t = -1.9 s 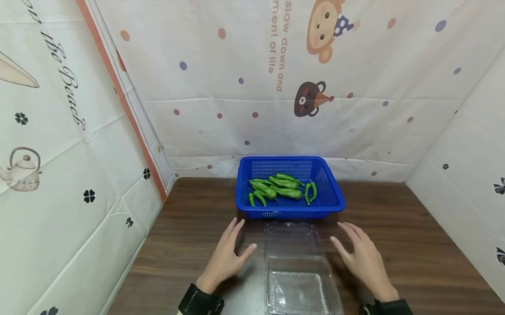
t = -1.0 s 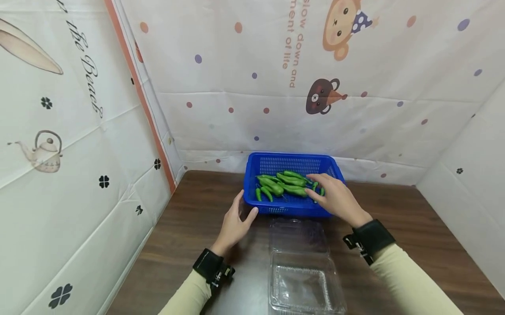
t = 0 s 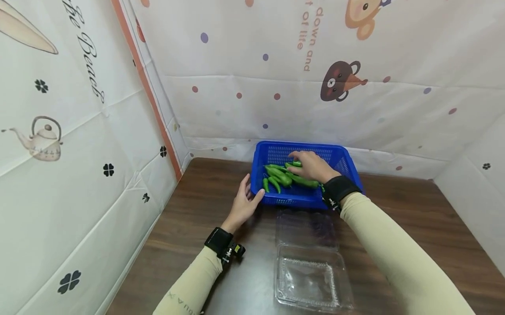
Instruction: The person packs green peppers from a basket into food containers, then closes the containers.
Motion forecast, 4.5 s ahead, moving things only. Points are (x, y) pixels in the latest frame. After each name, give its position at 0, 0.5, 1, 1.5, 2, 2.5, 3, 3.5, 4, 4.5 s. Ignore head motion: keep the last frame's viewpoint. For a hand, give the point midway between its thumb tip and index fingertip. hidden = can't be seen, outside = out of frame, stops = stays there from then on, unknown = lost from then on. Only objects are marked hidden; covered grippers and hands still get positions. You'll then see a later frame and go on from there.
large thick green pepper: (279, 176) (279, 176) (279, 176) (277, 175) (276, 174) (275, 173) (275, 173) (277, 172) (281, 164) (286, 163)
right hand: (289, 164) (284, 167) (280, 168) (278, 171) (276, 173) (276, 173) (276, 173) (277, 171) (283, 165) (292, 167)

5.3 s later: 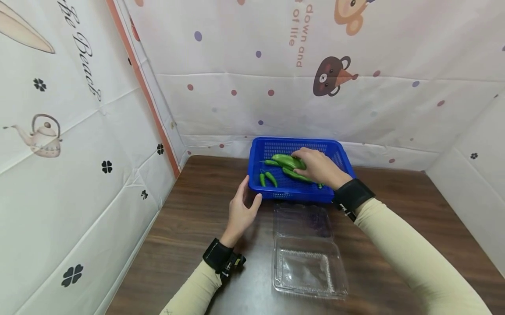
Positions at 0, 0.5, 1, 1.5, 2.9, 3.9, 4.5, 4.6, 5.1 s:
large thick green pepper: (289, 162) (296, 167) (301, 179) (304, 192) (306, 226) (302, 247) (299, 254) (299, 256) (298, 261)
left hand: (256, 185) (261, 191) (266, 200) (270, 208) (279, 235) (286, 261) stops
right hand: (294, 166) (301, 172) (307, 183) (310, 198) (313, 233) (308, 253) (304, 257) (303, 258) (303, 264)

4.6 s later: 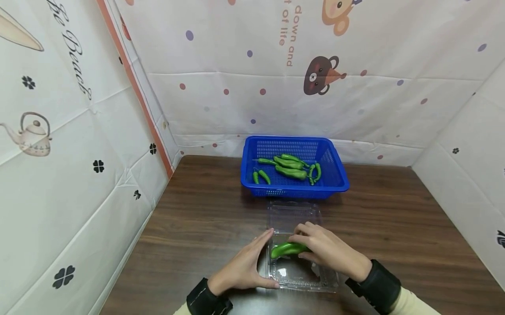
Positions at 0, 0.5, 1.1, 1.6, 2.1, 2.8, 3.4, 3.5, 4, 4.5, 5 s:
large thick green pepper: (291, 250) (291, 256) (290, 257) stops
right hand: (296, 253) (296, 258) (295, 260) (294, 260) (295, 259) (294, 258) (295, 259) (295, 257) (285, 232) (279, 194) (272, 173)

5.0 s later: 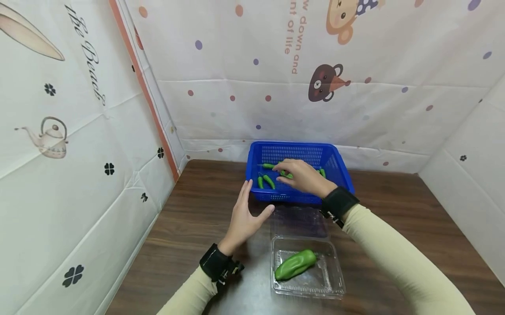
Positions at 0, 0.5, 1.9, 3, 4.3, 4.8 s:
left hand: (263, 193) (259, 186) stops
right hand: (277, 177) (274, 170) (270, 166) (273, 169) (273, 164) (277, 162)

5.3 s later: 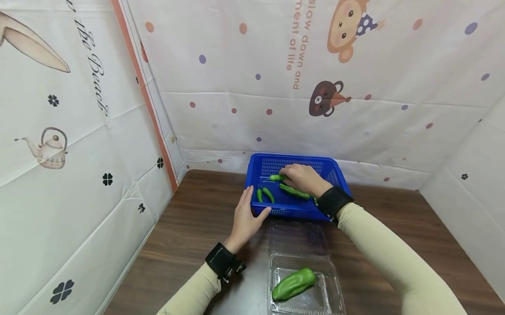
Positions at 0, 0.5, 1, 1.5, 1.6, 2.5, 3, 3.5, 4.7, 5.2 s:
slender curved green pepper: (281, 179) (285, 185) (290, 194) (295, 205) (295, 207) (298, 225) (299, 235) (301, 242) (302, 273) (301, 289)
left hand: (262, 197) (267, 203) (274, 212) (278, 224) (278, 226) (286, 246) (285, 256) (285, 263) (285, 281) (285, 281)
right hand: (284, 181) (288, 188) (294, 197) (299, 209) (300, 211) (301, 231) (304, 241) (304, 247) (305, 280) (305, 295)

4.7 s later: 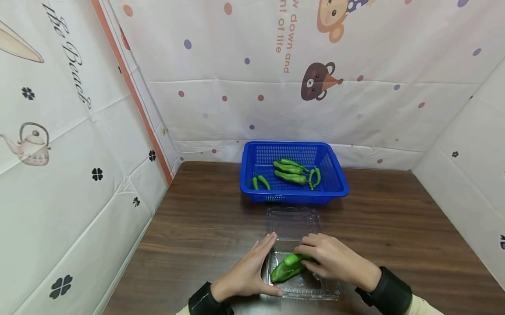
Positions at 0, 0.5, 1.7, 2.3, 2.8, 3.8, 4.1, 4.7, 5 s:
slender curved green pepper: (297, 258) (297, 273) (299, 275) (299, 277) (304, 276) stops
left hand: (281, 266) (282, 267) (282, 265) (281, 266) (280, 261) (268, 220) (264, 210) (257, 196) (253, 189)
right hand: (301, 264) (301, 278) (300, 280) (299, 280) (300, 270) (277, 214) (273, 196) (265, 173) (262, 171)

